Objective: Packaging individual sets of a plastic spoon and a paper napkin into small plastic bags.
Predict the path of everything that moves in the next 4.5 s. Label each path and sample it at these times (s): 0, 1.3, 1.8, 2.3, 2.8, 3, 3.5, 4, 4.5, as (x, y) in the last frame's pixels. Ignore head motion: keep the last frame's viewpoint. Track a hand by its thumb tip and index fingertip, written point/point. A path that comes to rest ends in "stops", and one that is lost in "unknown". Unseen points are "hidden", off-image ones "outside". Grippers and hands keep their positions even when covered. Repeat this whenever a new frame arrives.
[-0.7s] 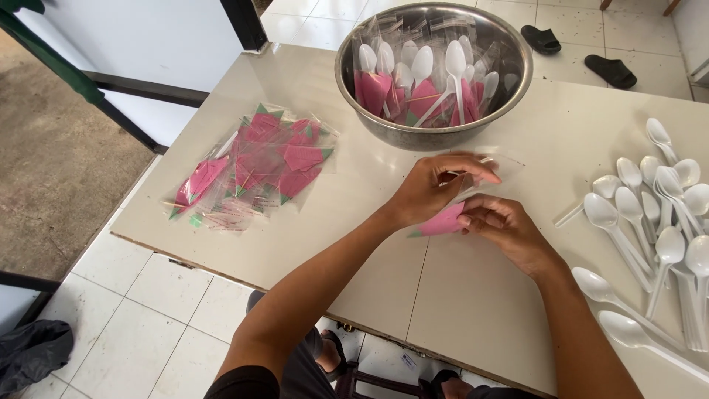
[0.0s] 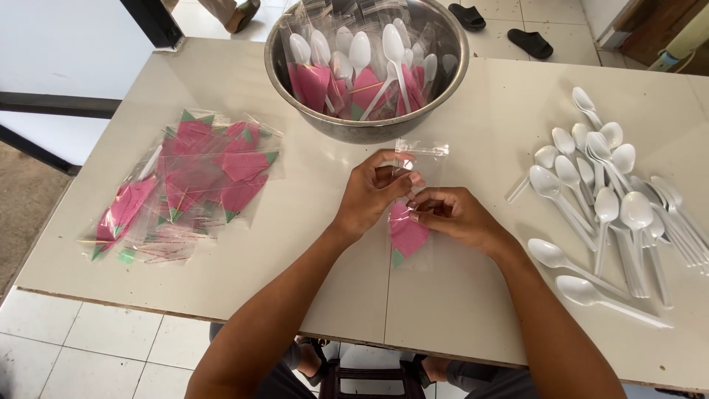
clear plastic bag with pink napkin: (412, 211) (406, 226) (392, 221) (388, 219) (392, 214) (392, 214) (420, 166) (425, 151) (419, 167)
left hand: (419, 178)/(411, 159) (423, 190)/(424, 173) (411, 197)/(419, 192) (408, 194)/(411, 190) (404, 193)/(409, 186) (407, 194)/(411, 185) (384, 174)/(384, 160) (408, 186)/(412, 181) (401, 156)/(411, 148)
right hand: (412, 216)/(407, 211) (470, 174)/(446, 191) (432, 187)/(426, 188) (421, 189)/(423, 186) (430, 186)/(428, 184) (424, 190)/(421, 185) (459, 166)/(446, 163) (463, 163)/(450, 157) (438, 182)/(431, 169)

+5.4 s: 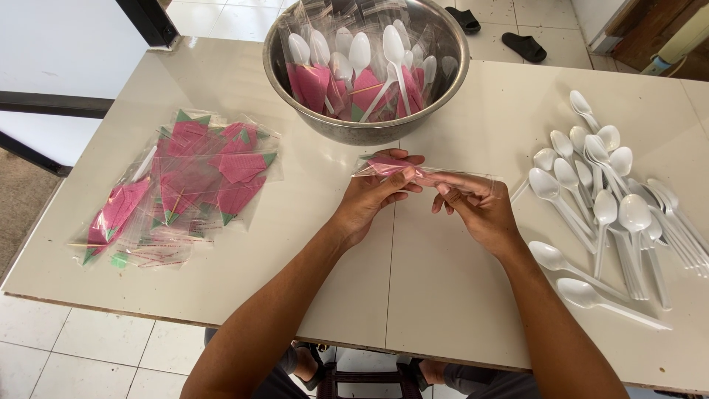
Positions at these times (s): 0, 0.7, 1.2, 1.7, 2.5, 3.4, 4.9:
clear plastic bag with pink napkin: (424, 173) (408, 164) (402, 159) (405, 161) (404, 163) (418, 162) (431, 168)
white plastic spoon: (562, 207) (562, 207) (562, 207) (568, 186) (586, 157) (473, 157) (433, 169)
left hand: (411, 169)/(406, 153) (389, 151)/(384, 145) (385, 149)/(383, 144) (386, 149)/(385, 145) (388, 149)/(387, 149) (410, 173)/(398, 136) (396, 155)/(416, 150)
right hand: (439, 185)/(426, 171) (450, 180)/(445, 169) (553, 184)/(551, 165) (577, 177)/(571, 162) (609, 147)/(610, 135) (502, 159)/(511, 164) (475, 171)/(470, 165)

